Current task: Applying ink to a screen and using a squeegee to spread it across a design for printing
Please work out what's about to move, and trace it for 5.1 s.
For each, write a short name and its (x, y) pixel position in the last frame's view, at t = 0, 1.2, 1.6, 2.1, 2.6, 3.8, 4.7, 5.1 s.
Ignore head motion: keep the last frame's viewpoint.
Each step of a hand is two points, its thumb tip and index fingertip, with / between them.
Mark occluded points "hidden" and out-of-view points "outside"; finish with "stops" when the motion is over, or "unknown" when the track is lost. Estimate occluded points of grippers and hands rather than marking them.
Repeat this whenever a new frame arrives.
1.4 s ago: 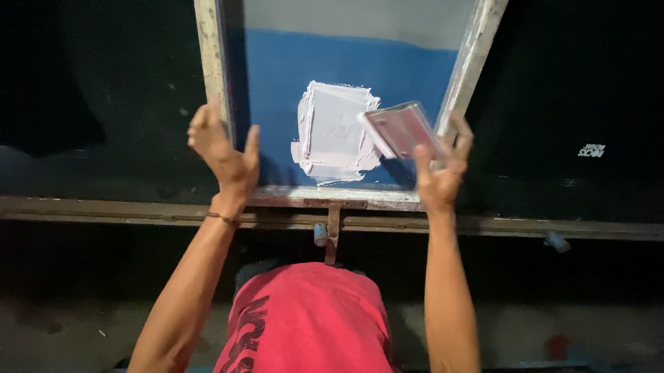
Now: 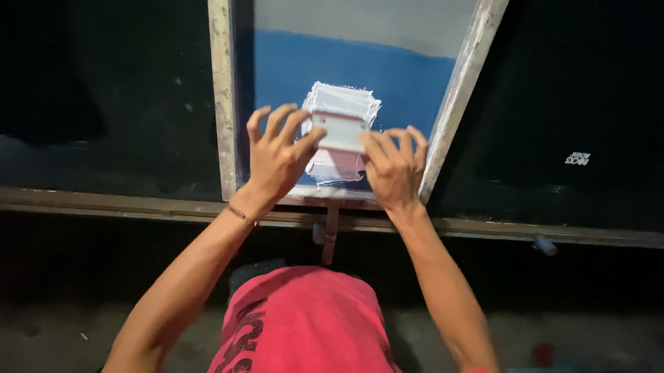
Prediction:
metal squeegee with red blade: (337, 132) (336, 166) (343, 122) (336, 166) (372, 154) (417, 139) stops
left hand: (317, 135)/(317, 135) (314, 174)/(315, 170) (323, 129)/(324, 126) (314, 175)/(315, 171) (275, 147)/(265, 124) (238, 121)/(215, 94) stops
right hand: (365, 145)/(362, 140) (360, 186)/(354, 174) (367, 140)/(370, 133) (360, 188)/(353, 174) (394, 171)/(395, 162) (432, 148)/(432, 140) (433, 153)/(437, 141) (434, 151)/(438, 137)

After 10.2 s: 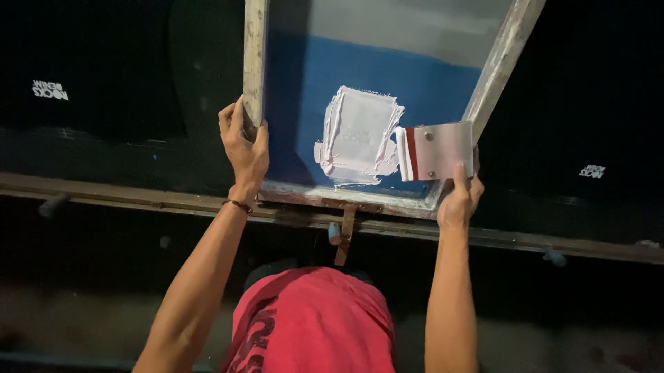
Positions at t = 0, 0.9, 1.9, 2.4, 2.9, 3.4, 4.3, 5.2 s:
metal squeegee with red blade: (436, 151) (341, 190) (448, 146) (440, 149) (440, 150) (444, 150) (358, 165) (356, 160)
left hand: (263, 122)/(242, 95) (261, 129)/(241, 105) (260, 117)/(243, 89) (262, 118)/(244, 90) (264, 118)/(245, 88) (264, 118)/(243, 88) (338, 172)/(338, 169) (336, 164)/(332, 159)
right hand: (456, 159)/(461, 145) (363, 201)/(357, 196) (466, 158)/(468, 143) (462, 153)/(459, 144) (461, 157)/(465, 142) (464, 156)/(457, 152) (371, 181)/(374, 174) (376, 169)/(376, 164)

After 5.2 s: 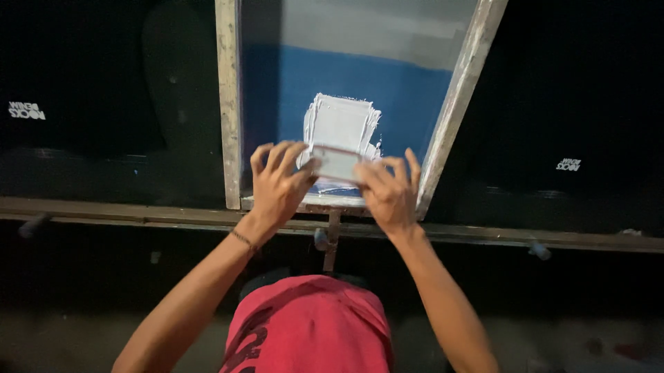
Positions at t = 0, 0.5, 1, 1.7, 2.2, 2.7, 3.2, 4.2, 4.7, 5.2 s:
screen printing frame with blue mesh: (348, 95) (348, 95) (348, 95) (348, 95) (348, 93) (347, 94) (348, 93) (353, 79) (353, 78) (353, 73)
metal squeegee with red blade: (337, 165) (335, 166) (343, 123) (337, 183) (404, 156) (411, 153) (417, 152) (416, 150) (413, 153) (411, 155)
left hand: (317, 169)/(313, 165) (316, 180)/(315, 172) (325, 129)/(317, 128) (311, 189)/(312, 169) (254, 139)/(230, 113) (241, 129)/(219, 105) (244, 131)/(220, 105) (237, 132)/(218, 107) stops
right hand: (357, 172)/(357, 167) (351, 180)/(354, 174) (357, 142)/(363, 131) (356, 202)/(356, 186) (424, 163)/(422, 157) (432, 156)/(430, 149) (441, 148)/(430, 155) (432, 156)/(436, 153) (427, 157)/(436, 152) (426, 155)/(433, 154)

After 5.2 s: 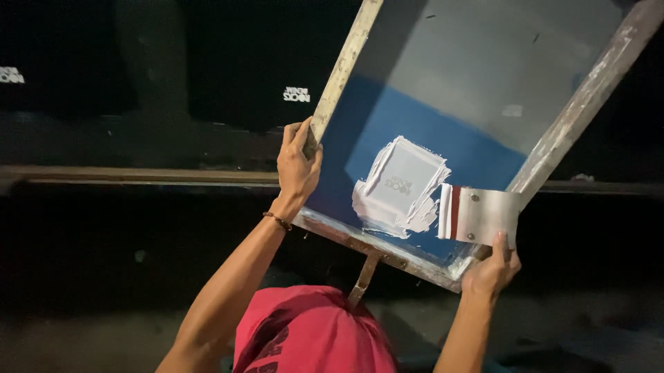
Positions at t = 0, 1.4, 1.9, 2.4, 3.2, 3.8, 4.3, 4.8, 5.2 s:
screen printing frame with blue mesh: (449, 123) (454, 119) (457, 119) (456, 115) (454, 116) (448, 127) (440, 134) stops
right hand: (498, 219)/(502, 221) (503, 216)/(511, 226) (498, 223)/(506, 222) (506, 235)/(512, 235) (506, 235)/(508, 228) (507, 230)/(515, 234) (509, 228)/(514, 235) (501, 230)/(509, 228) (503, 232)/(506, 229)

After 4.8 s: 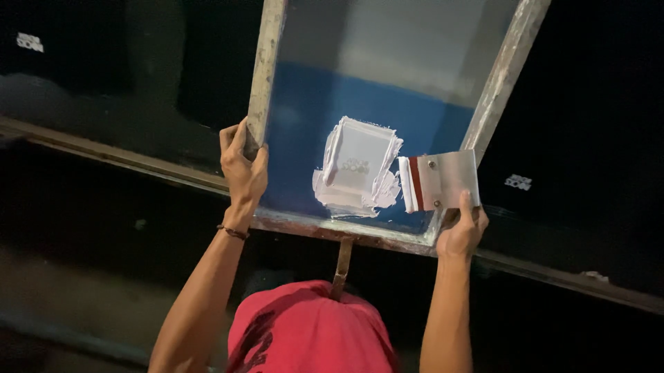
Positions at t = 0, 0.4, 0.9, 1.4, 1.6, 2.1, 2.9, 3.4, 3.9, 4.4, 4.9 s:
screen printing frame with blue mesh: (379, 106) (377, 104) (383, 104) (379, 114) (378, 118) (374, 119) stops
metal squeegee with red blade: (440, 181) (440, 181) (444, 184) (444, 179) (443, 179) (445, 180) (438, 185) (436, 184) (384, 209) (388, 200) (379, 218)
left hand: (257, 145)/(245, 113) (264, 148)/(249, 117) (265, 149)/(249, 119) (265, 148)/(251, 117) (262, 144)/(246, 114) (264, 144)/(249, 115) (267, 140)/(248, 110) (261, 138)/(245, 110) (316, 188)/(305, 158) (380, 230)/(380, 216) (363, 225)/(360, 206)
right hand: (459, 187)/(467, 182) (462, 187)/(466, 183) (467, 191)/(467, 186) (465, 185)/(465, 184) (467, 184)/(470, 185) (468, 187)/(471, 185) (467, 196)/(469, 193) (458, 181)/(470, 185) (399, 223)/(400, 216) (406, 214)/(409, 205) (396, 223)/(398, 218)

